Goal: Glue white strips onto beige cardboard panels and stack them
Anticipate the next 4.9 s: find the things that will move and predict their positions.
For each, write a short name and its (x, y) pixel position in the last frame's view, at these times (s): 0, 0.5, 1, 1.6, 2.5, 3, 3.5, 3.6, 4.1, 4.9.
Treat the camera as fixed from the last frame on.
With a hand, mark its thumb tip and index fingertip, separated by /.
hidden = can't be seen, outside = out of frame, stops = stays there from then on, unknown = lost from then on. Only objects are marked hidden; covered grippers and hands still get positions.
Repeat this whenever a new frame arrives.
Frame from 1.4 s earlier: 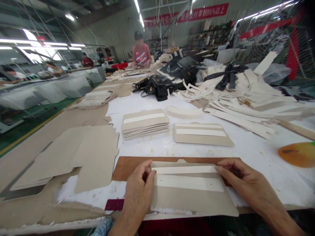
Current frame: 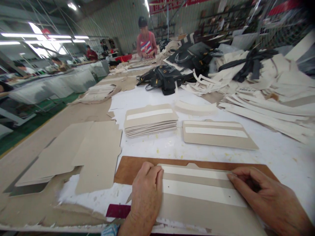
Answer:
beige cardboard panel: (199, 196) (199, 196) (199, 196) (199, 196) (199, 196) (197, 194) (237, 186) (245, 153) (224, 133) (224, 140)
narrow white strip: (194, 172) (192, 171) (191, 171) (194, 171) (188, 170) (190, 169) (209, 153) (217, 131) (207, 123) hidden
left hand: (159, 169)/(163, 173) (160, 168)/(162, 170) (160, 168)/(160, 170) (150, 167)/(148, 162) (189, 190)/(180, 175) (160, 194)/(156, 172) (174, 177)/(164, 154) (195, 150)/(180, 133) (152, 136)/(148, 124) (132, 121)/(129, 120)
right hand: (230, 176)/(233, 178) (230, 173)/(231, 177) (230, 172)/(230, 181) (264, 169)/(254, 173) (211, 180)/(205, 176) (238, 198)/(233, 179) (262, 172)/(256, 152) (260, 144)/(256, 131) (229, 128)/(224, 123) (171, 114)/(172, 114)

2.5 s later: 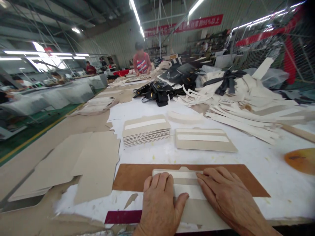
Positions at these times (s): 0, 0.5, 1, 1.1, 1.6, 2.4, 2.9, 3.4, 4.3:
beige cardboard panel: (190, 195) (187, 193) (206, 176) (211, 151) (200, 138) stops
narrow white strip: (181, 174) (183, 173) (198, 156) (205, 137) (197, 130) hidden hidden (201, 130) (201, 130)
beige cardboard panel: (145, 124) (145, 124) (145, 124) (145, 124) (145, 124) (143, 125) (143, 120) (137, 121) (194, 189)
left hand: (183, 192)/(175, 179) (157, 199)/(152, 177) (167, 178)/(159, 160) (183, 153)/(172, 140) (148, 143)/(145, 133) (129, 130)/(127, 130) (128, 131)/(126, 131) (119, 131)/(120, 132) (157, 198)/(157, 189)
right hand: (201, 181)/(196, 179) (224, 196)/(219, 179) (238, 169)/(234, 154) (237, 147)/(234, 136) (213, 134)/(209, 130) (165, 123)/(166, 123) (160, 117)/(159, 119) (153, 126)/(162, 116) (227, 197)/(223, 188)

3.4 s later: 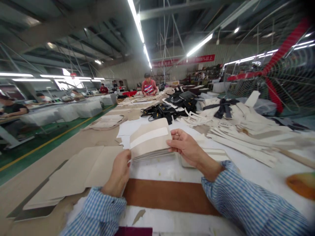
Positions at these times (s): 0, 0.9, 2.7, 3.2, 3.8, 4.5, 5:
amber glue bottle with green nozzle: (302, 184) (302, 184) (300, 172) (236, 171) (214, 183) (193, 182) (190, 184)
beige cardboard panel: (150, 137) (200, 204) (212, 188) (212, 188) (201, 210) (203, 215) (203, 215)
left hand: (132, 145)/(131, 146) (165, 214)/(165, 206) unknown
right hand: (165, 142)/(171, 134) (234, 219)/(231, 211) (293, 171)/(293, 166) (249, 160)/(225, 164) (202, 186)/(206, 174) (186, 186)/(185, 174) (185, 190)/(184, 181)

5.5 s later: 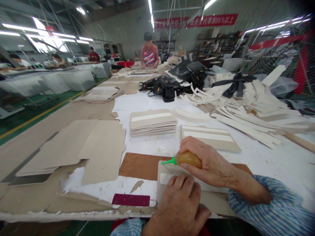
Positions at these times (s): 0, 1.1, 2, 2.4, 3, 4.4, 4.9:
amber glue bottle with green nozzle: (188, 160) (190, 156) (188, 155) (198, 154) (203, 155) (242, 160) (266, 165)
left hand: (211, 212)/(201, 190) (208, 209)/(200, 190) (207, 210)/(199, 190) (207, 210)/(200, 187) (206, 209)/(200, 188) (205, 208)/(199, 187) (203, 207)/(198, 186)
right hand: (184, 163)/(181, 159) (186, 158)/(184, 155) (185, 158)/(183, 153) (194, 158)/(192, 153) (199, 157)/(197, 152) (231, 159)/(233, 157) (253, 164)/(254, 162)

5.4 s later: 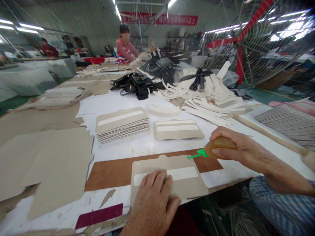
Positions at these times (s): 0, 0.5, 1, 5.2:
amber glue bottle with green nozzle: (220, 148) (204, 147) (186, 148) (247, 138)
left hand: (177, 198)/(172, 179) (179, 198)/(174, 179) (179, 198)/(174, 179) (138, 185)/(145, 186)
right hand: (210, 148)/(214, 146) (195, 149)/(198, 145) (179, 151)/(181, 146) (195, 197)/(198, 195)

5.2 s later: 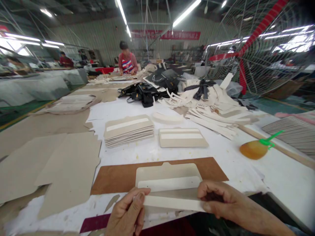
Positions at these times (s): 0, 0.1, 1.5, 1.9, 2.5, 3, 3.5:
narrow white strip: (173, 203) (174, 198) (168, 171) (169, 171) (171, 172) (168, 170) (166, 170)
left hand: (143, 190)/(149, 193) (143, 188)/(147, 190) (137, 176)/(139, 171) (139, 182)/(146, 180) (139, 183)/(145, 177) (142, 180)/(144, 174) (144, 179)/(144, 174)
right hand: (200, 208)/(203, 207) (203, 200)/(206, 203) (194, 167)/(196, 167) unknown

